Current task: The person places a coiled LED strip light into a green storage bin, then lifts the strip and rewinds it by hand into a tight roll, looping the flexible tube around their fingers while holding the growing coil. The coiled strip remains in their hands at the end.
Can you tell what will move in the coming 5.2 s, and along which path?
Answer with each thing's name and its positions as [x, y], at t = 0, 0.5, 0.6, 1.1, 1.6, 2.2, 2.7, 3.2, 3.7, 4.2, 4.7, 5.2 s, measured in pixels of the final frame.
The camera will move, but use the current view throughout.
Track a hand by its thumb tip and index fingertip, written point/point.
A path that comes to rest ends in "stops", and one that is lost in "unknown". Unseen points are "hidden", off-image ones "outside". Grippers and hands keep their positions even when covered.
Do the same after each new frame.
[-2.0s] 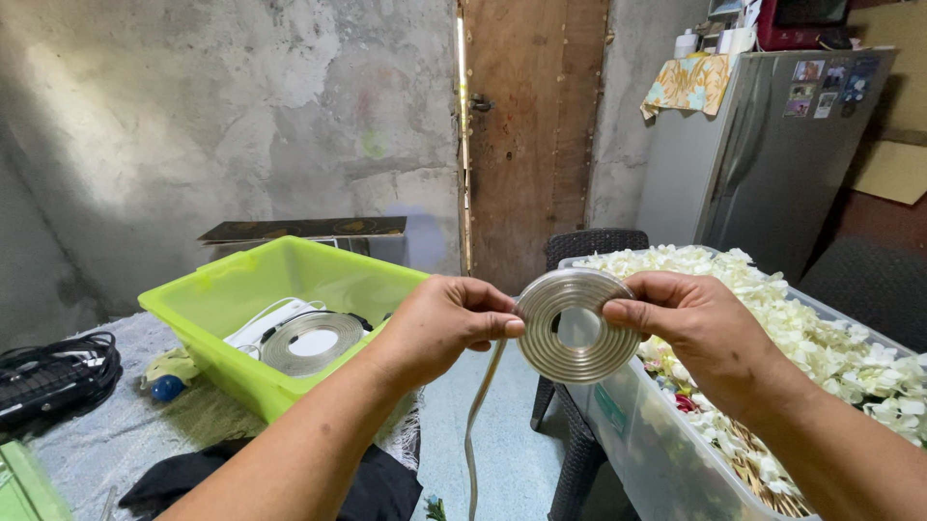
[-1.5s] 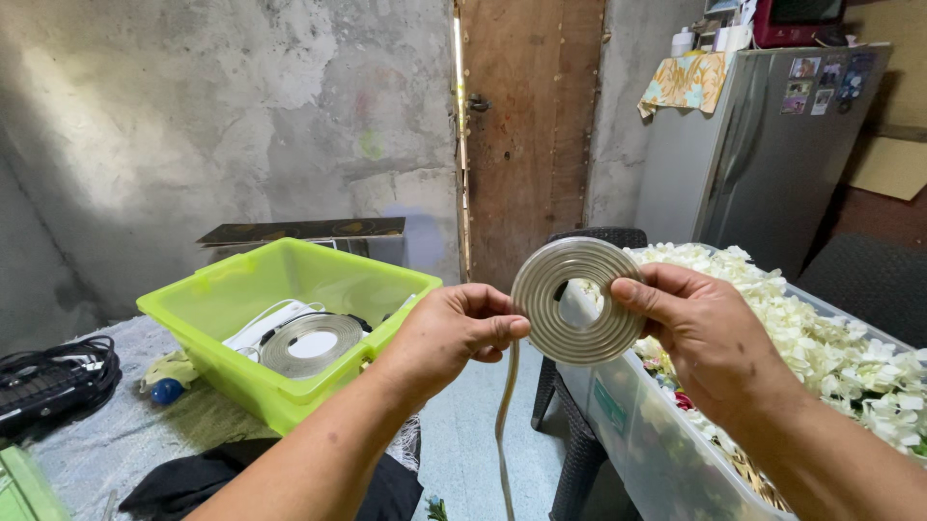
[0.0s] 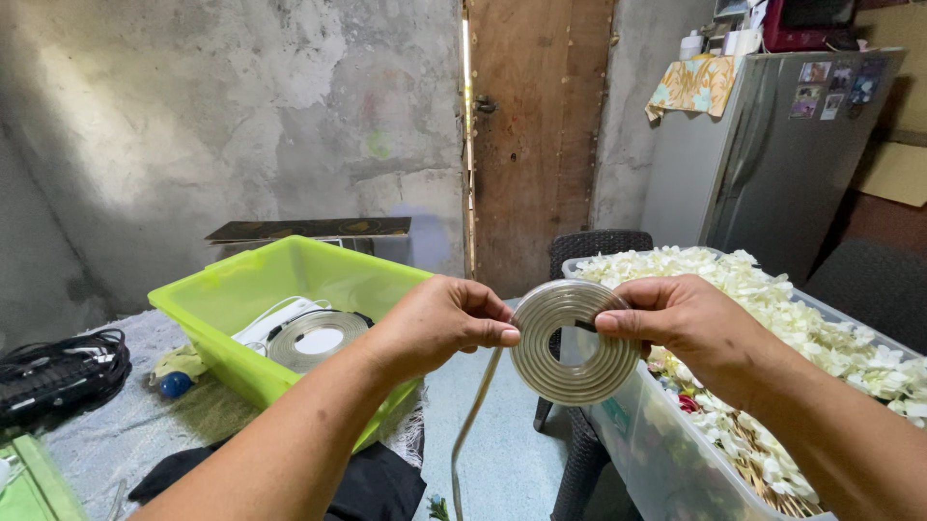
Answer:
clear coiled LED strip light: [575, 343] [578, 311] [575, 310] [580, 311] [578, 341] [563, 397] [570, 368] [577, 352] [568, 340] [569, 316] [563, 344] [562, 391]
left hand: [516, 337]/[515, 329] [522, 329]/[518, 326] [513, 324]/[516, 321] [518, 319]/[521, 317] [520, 325]/[526, 330] [537, 365]/[536, 352] [525, 346]/[517, 341] [523, 346]/[521, 342] [510, 329]/[513, 325] [510, 327]/[512, 329] [514, 342]/[512, 336] [529, 376]/[526, 364]
right hand: [603, 318]/[595, 331] [616, 291]/[598, 295] [619, 293]/[598, 296] [625, 298]/[605, 302] [618, 338]/[593, 340] [569, 372]/[579, 376] [590, 335]/[594, 350] [610, 324]/[606, 335] [605, 314]/[596, 329] [617, 311]/[603, 319] [601, 347]/[602, 353] [549, 378]/[557, 361]

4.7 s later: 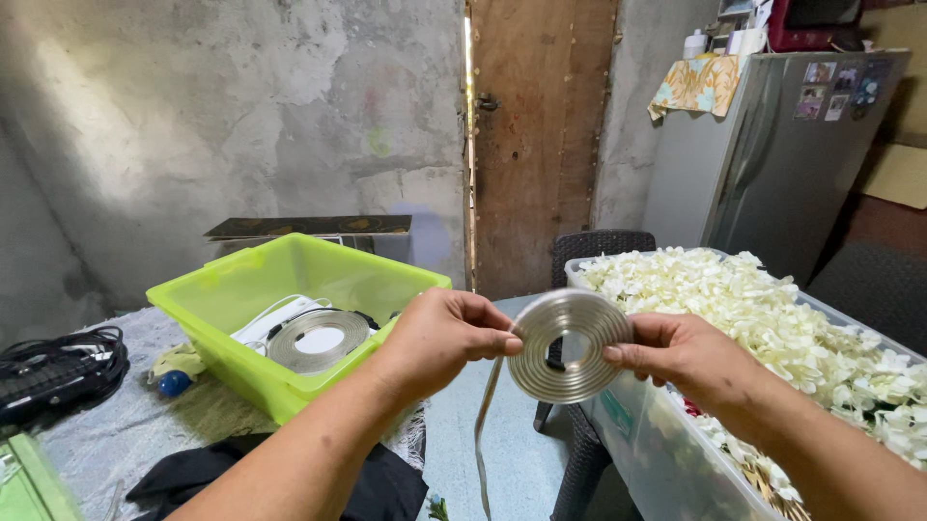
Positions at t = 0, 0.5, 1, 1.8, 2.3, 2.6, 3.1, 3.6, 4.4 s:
clear coiled LED strip light: [568, 346] [568, 393] [586, 417] [649, 384] [650, 319] [630, 299] [571, 299] [524, 318] [490, 427]
left hand: [519, 344]/[517, 337] [534, 378]/[531, 367] [561, 401]/[554, 383] [587, 397]/[577, 390] [603, 308]/[590, 304] [591, 273]/[579, 271] [523, 296]/[517, 285] [465, 329]/[468, 330] [462, 411]/[458, 398]
right hand: [606, 349]/[607, 355] [554, 380]/[562, 363] [571, 418]/[569, 394] [640, 359]/[631, 361] [668, 286]/[640, 281] [658, 264]/[632, 263] [602, 267]/[578, 269] [556, 285]/[538, 283] [487, 420]/[501, 403]

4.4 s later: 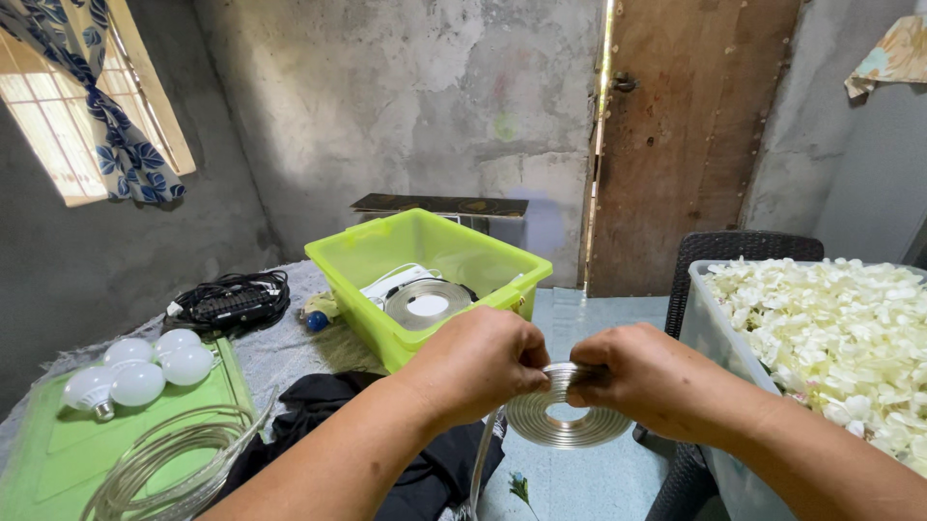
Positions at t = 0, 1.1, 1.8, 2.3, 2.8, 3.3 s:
clear coiled LED strip light: [568, 407] [601, 371] [637, 363] [625, 340] [603, 305] [572, 338]
left hand: [541, 385]/[540, 373] [586, 353]/[577, 340] [571, 351]/[572, 346] [557, 325]/[565, 322] [541, 296]/[552, 291] [533, 322]/[534, 311]
right hand: [567, 400]/[583, 388] [606, 358]/[615, 344] [649, 340]/[652, 335] [643, 305]/[656, 314] [643, 278]/[638, 292] [605, 326]/[616, 314]

